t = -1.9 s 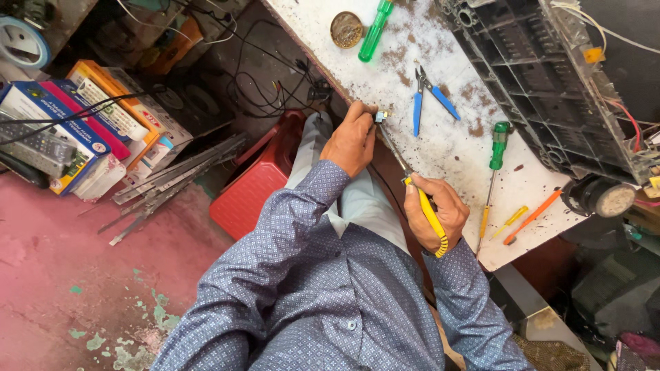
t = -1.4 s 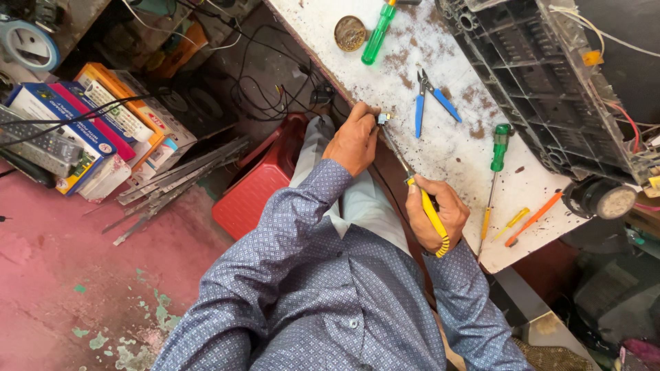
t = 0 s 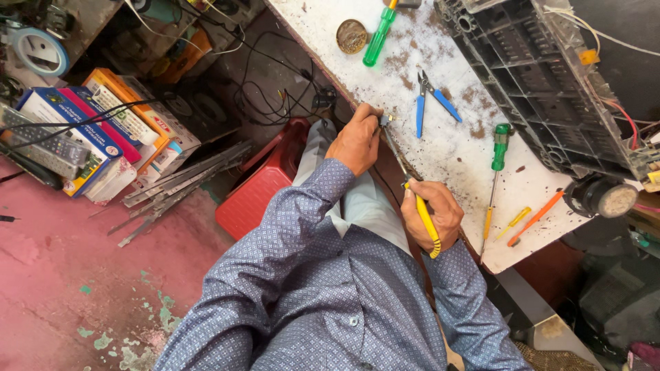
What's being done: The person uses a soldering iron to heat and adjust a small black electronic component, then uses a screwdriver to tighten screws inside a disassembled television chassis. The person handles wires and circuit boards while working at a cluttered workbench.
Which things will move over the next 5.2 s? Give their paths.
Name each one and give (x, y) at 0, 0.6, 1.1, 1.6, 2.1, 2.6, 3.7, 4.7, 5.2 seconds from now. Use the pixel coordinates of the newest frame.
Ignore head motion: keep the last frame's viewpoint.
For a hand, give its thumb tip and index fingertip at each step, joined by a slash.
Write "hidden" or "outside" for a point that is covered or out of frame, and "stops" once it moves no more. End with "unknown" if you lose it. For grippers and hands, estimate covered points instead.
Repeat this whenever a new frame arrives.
yellow soldering iron: (419, 200) (438, 204) (463, 197) (429, 141) (404, 109) (392, 75) (417, 104) (418, 101) (434, 75)
small black electronic component: (385, 121) (385, 123) (384, 119) (381, 118) (377, 112) (363, 79) (343, 76) stops
left hand: (379, 130)/(378, 125) (378, 132)/(375, 131) (379, 128)/(379, 126) (378, 129)/(377, 125) (375, 126)/(370, 123) (359, 98)/(351, 91) (345, 91)/(335, 88) (343, 88)/(336, 87) (341, 89)/(338, 75)
right hand: (410, 191)/(414, 182) (432, 192)/(436, 184) (459, 203)/(458, 177) (413, 145)/(418, 134) (394, 114)/(390, 104) (380, 74)/(378, 66) (417, 101)/(417, 88) (417, 98)/(420, 86) (427, 80)/(429, 58)

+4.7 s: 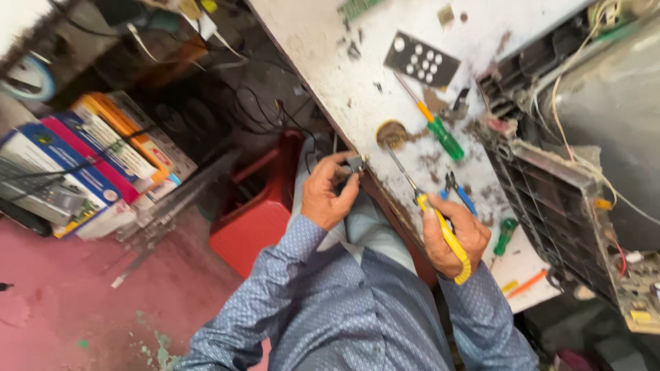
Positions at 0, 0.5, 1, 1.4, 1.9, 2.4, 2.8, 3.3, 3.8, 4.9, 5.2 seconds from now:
yellow soldering iron: (432, 212) (455, 206) (432, 212) (438, 211) (482, 228) (477, 258) (434, 258) (423, 261) (422, 255) (425, 244) (425, 250)
small black electronic component: (356, 164) (354, 168) (386, 218) (393, 220) (388, 207) (372, 165) (372, 167) (373, 171) (377, 166) (378, 166) (383, 163)
left hand: (356, 177)/(348, 174) (355, 182)/(353, 168) (379, 238)/(368, 228) (383, 246)/(377, 244) (376, 223)/(371, 225) (368, 181)/(364, 183) (367, 180)/(360, 184) (370, 181)/(365, 187) (376, 180)/(369, 178) (379, 181)/(374, 175) (376, 182)/(379, 173)
right hand: (432, 210)/(435, 197) (447, 211)/(451, 186) (410, 215)/(413, 209) (424, 217)/(426, 212) (474, 240)/(491, 206) (480, 262)/(481, 242) (429, 254)/(436, 243) (415, 251)/(421, 241) (415, 246)/(422, 237) (417, 238)/(423, 228) (418, 241)/(425, 233)

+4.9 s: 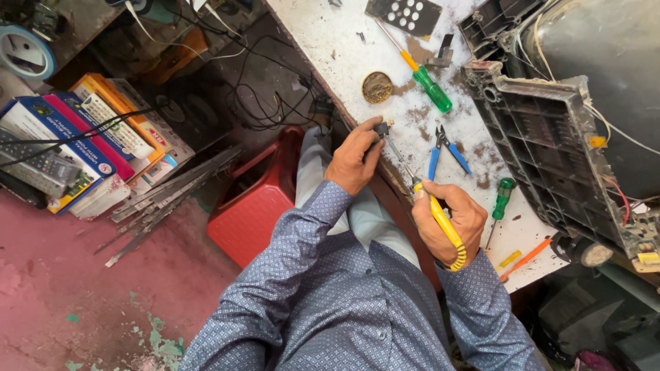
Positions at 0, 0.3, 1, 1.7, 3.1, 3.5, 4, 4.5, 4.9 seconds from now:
yellow soldering iron: (430, 200) (430, 208) (429, 211) (428, 207) (433, 201) (439, 193) (464, 289) (493, 370) (500, 351)
small black electronic component: (382, 129) (386, 126) (391, 128) (388, 126) (389, 121) (389, 121) (397, 133) (413, 132) (406, 129)
left hand: (383, 144)/(377, 138) (380, 147)/(383, 136) (378, 148)/(382, 140) (384, 141)/(382, 133) (383, 139)/(384, 128) (383, 138)/(382, 130) (393, 146)/(393, 136) (405, 143)/(396, 148) (402, 139)/(394, 140)
right hand: (422, 195)/(427, 185) (423, 200)/(429, 191) (421, 203)/(428, 193) (422, 200)/(428, 190) (429, 196)/(437, 187) (433, 194)/(446, 179) (466, 285)/(463, 275) (495, 364)/(503, 363) (486, 334)/(502, 336)

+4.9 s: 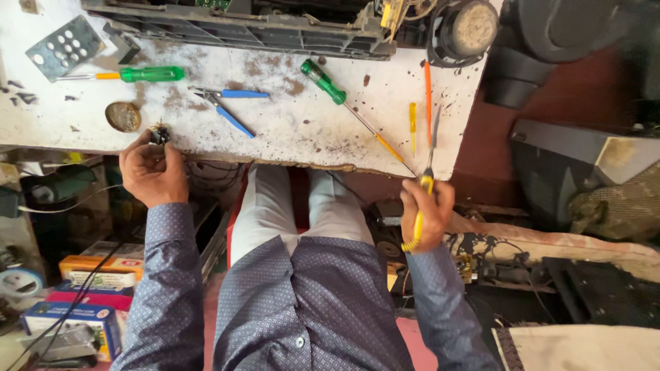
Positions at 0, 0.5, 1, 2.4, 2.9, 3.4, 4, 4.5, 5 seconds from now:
yellow soldering iron: (425, 193) (427, 143) (413, 213) (444, 215) (444, 217) (409, 207) (332, 178) (231, 144) (180, 132)
small black electronic component: (160, 135) (153, 137) (152, 133) (159, 135) (153, 137) (161, 144) (130, 153) (128, 165) (129, 166)
left hand: (168, 143)/(163, 150) (161, 146)/(156, 152) (159, 147)/(157, 151) (166, 149)/(162, 154) (163, 152)/(149, 144) (170, 150)/(162, 155) (139, 161)/(124, 156) (137, 169)/(123, 168) (138, 177)/(133, 179)
right hand: (404, 191)/(410, 181) (401, 142)/(414, 134) (407, 206)/(410, 195) (440, 206)/(443, 201) (441, 208)/(446, 205) (403, 198)/(409, 195) (326, 173)/(330, 164) (223, 141)/(222, 132) (171, 131)/(171, 121)

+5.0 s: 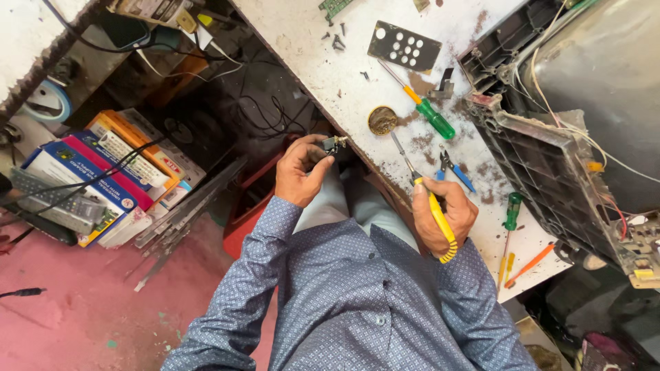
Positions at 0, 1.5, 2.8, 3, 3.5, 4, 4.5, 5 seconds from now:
yellow soldering iron: (428, 195) (421, 190) (423, 195) (424, 193) (440, 197) (431, 228) (426, 229) (423, 227)
small black electronic component: (331, 145) (336, 145) (335, 146) (335, 145) (355, 152) (375, 153) stops
left hand: (329, 159)/(323, 157) (333, 158)/(327, 160) (334, 157)/(327, 161) (333, 158)/(327, 161) (356, 164)/(349, 162) (377, 164)/(372, 162) stops
right hand: (422, 186)/(429, 180) (415, 181)/(423, 176) (417, 184)/(422, 181) (417, 181)/(423, 182) (435, 187)/(439, 182) (425, 221)/(430, 212) (418, 221)/(424, 215) (415, 221)/(419, 213)

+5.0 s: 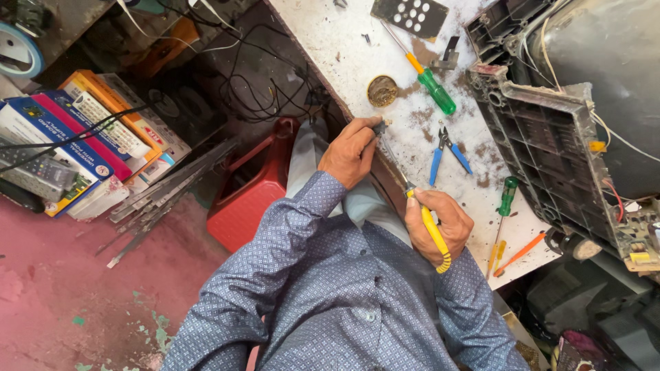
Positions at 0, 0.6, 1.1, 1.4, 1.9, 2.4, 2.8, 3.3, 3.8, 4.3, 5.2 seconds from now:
yellow soldering iron: (421, 207) (419, 205) (419, 205) (419, 206) (420, 205) (419, 207) (419, 206) (418, 206) (426, 209) (432, 211) (402, 159)
small black electronic component: (379, 127) (380, 127) (380, 126) (380, 127) (380, 126) (381, 125) (381, 125) (380, 126) (381, 127) (379, 127) (272, 114)
left hand: (376, 141)/(373, 139) (377, 140)/(374, 137) (374, 140)/(376, 134) (376, 140)/(376, 134) (376, 139)/(376, 135) (376, 139)/(376, 135) (377, 139)/(375, 136) (377, 138)/(376, 135) (378, 139)/(376, 135) (376, 139)/(375, 134) (275, 133)/(272, 133)
right hand: (413, 200)/(419, 192) (411, 197)/(417, 190) (411, 197)/(417, 189) (411, 198)/(417, 190) (413, 196)/(420, 189) (410, 199)/(417, 192) (411, 198)/(418, 191) (410, 199)/(417, 191) (419, 201)/(426, 193) (426, 202)/(434, 194) (399, 159)/(410, 137)

